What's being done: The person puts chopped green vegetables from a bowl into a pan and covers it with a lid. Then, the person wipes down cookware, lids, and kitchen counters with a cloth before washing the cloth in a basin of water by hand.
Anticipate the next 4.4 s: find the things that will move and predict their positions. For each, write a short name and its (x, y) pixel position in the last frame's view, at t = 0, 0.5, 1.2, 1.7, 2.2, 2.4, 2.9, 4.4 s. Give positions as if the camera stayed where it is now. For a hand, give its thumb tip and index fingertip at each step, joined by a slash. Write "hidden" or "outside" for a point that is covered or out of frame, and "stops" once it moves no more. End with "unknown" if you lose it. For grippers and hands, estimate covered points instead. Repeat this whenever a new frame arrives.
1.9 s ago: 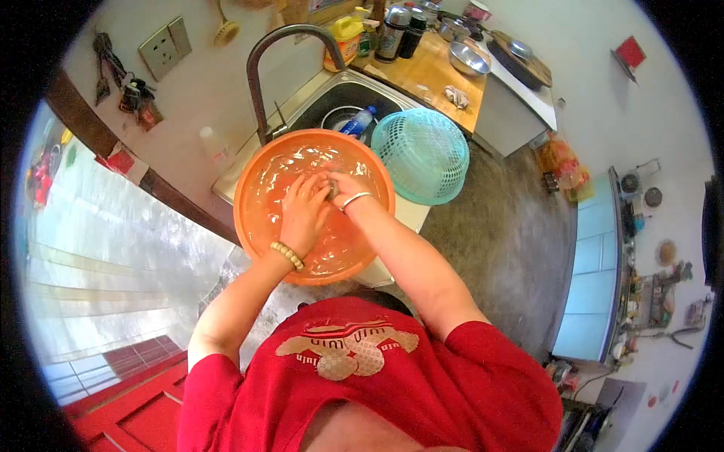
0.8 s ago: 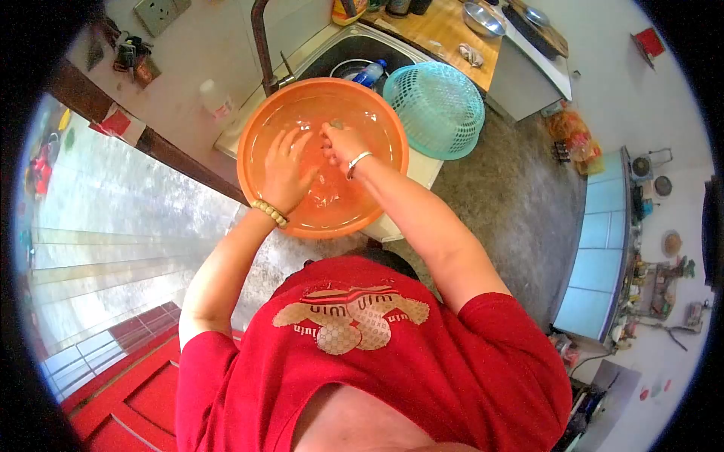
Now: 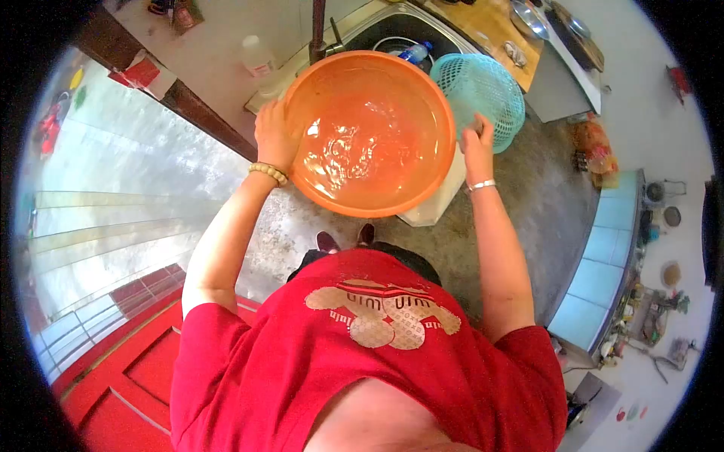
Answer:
small grey-brown cloth: (440, 114) (468, 122) (425, 112) (362, 72) (300, 107) (294, 97) (348, 65) (300, 80)
left hand: (301, 122)/(290, 99) (294, 124)/(285, 117) (290, 128)/(287, 115) (289, 127)/(287, 116) (274, 112)/(292, 111) (280, 109)/(292, 104) (291, 119)/(294, 109) (276, 113)/(301, 117)
right hand: (466, 127)/(472, 117) (479, 118)/(482, 119) (432, 107)/(435, 108) (352, 74)/(359, 73) (289, 110)/(299, 106) (282, 100)/(292, 100) (349, 56)/(356, 60) (298, 70)/(302, 74)

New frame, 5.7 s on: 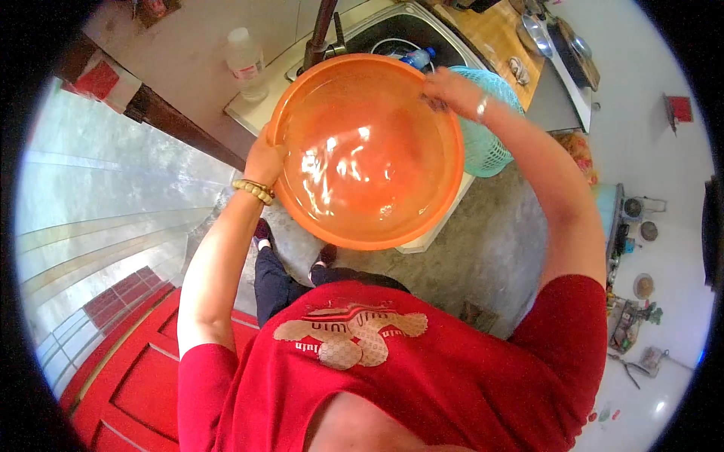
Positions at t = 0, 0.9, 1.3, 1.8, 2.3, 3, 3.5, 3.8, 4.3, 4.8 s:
small grey-brown cloth: (434, 101) (396, 228) (309, 191) (352, 82) (385, 91) (374, 222) (302, 160) (309, 123) (391, 112) (375, 205)
left hand: (285, 144)/(285, 121) (290, 136)/(284, 120) (287, 123)/(287, 119) (293, 127)/(286, 119) (289, 135)/(284, 121) (290, 132)/(282, 119) (287, 124)/(284, 121) stops
right hand: (436, 102)/(429, 98) (412, 234)/(401, 230) (317, 197)/(310, 186) (349, 74)/(349, 73) (395, 96)/(394, 92) (385, 227)/(382, 222) (293, 174)/(286, 159) (312, 113)/(305, 109) (400, 119)/(399, 114) (377, 208)/(378, 205)

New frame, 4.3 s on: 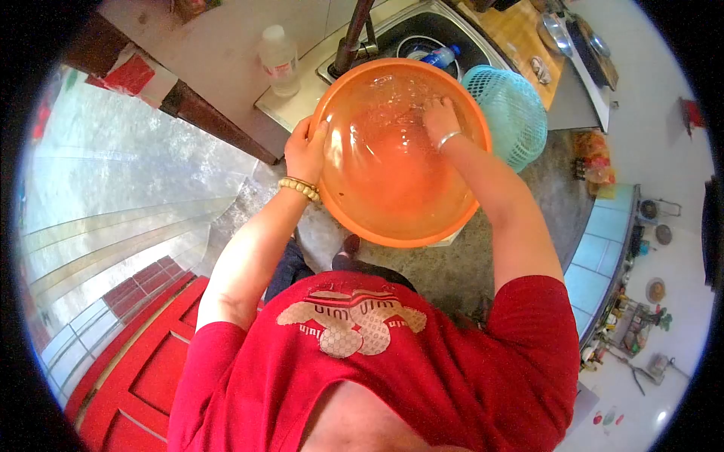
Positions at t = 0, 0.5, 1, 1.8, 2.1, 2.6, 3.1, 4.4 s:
small grey-brown cloth: (421, 111) (405, 200) (343, 182) (421, 150) (377, 178) (412, 140) (412, 159) (426, 155)
left hand: (326, 124)/(322, 120) (327, 123)/(323, 120) (327, 124)/(321, 119) (328, 125)/(322, 121) (329, 124)/(322, 120) (329, 125)/(322, 121) (331, 126)/(322, 117) (427, 135)/(428, 144)
right hand: (429, 118)/(428, 113) (408, 203)/(408, 201) (352, 181)/(348, 175) (427, 157)/(427, 153) (384, 184)/(384, 182) (419, 139)/(419, 137) (421, 166)/(419, 158) (443, 154)/(440, 150)

